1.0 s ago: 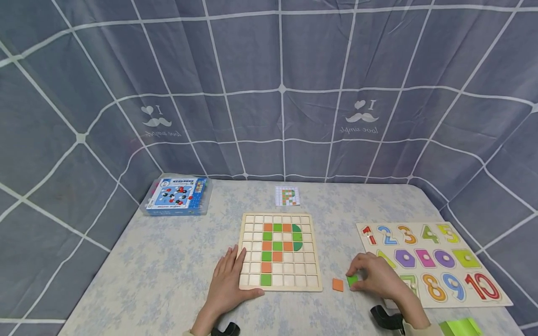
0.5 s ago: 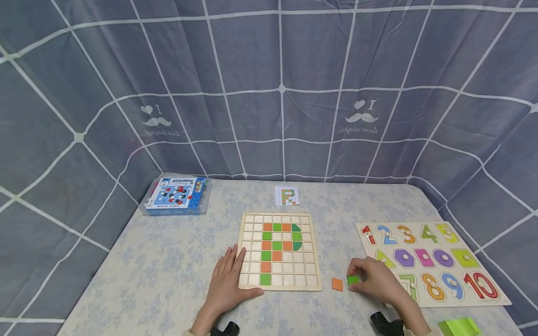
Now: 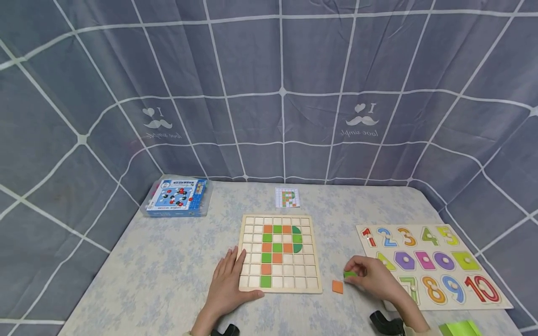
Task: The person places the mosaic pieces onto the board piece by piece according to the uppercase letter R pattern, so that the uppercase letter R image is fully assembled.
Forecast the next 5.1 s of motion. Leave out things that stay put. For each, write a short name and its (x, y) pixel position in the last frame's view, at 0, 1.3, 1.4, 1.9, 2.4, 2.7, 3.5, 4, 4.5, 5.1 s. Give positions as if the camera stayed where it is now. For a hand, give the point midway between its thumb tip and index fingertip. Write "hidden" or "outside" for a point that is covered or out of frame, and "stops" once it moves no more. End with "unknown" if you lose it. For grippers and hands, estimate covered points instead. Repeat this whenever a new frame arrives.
green square mosaic tile: (350, 274) (289, 257) (289, 256) (288, 268) stops
right hand: (342, 278) (285, 259) (285, 260) (283, 268) (283, 269) (285, 269) (293, 271) (314, 271) (327, 272) (330, 278)

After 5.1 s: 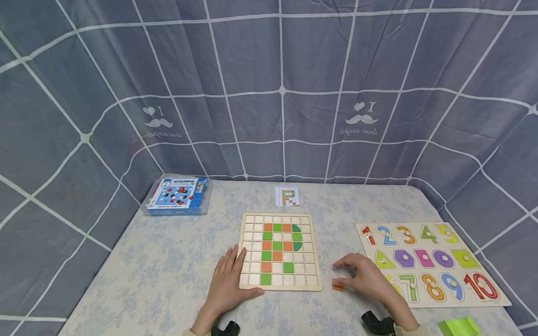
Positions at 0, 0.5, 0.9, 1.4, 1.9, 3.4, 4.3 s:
orange square mosaic tile: (337, 286) (337, 286) (337, 284) (337, 284) (337, 283) (302, 274) (301, 280)
right hand: (329, 276) (330, 280) (331, 283) (331, 285) (332, 286) (297, 278) (297, 283)

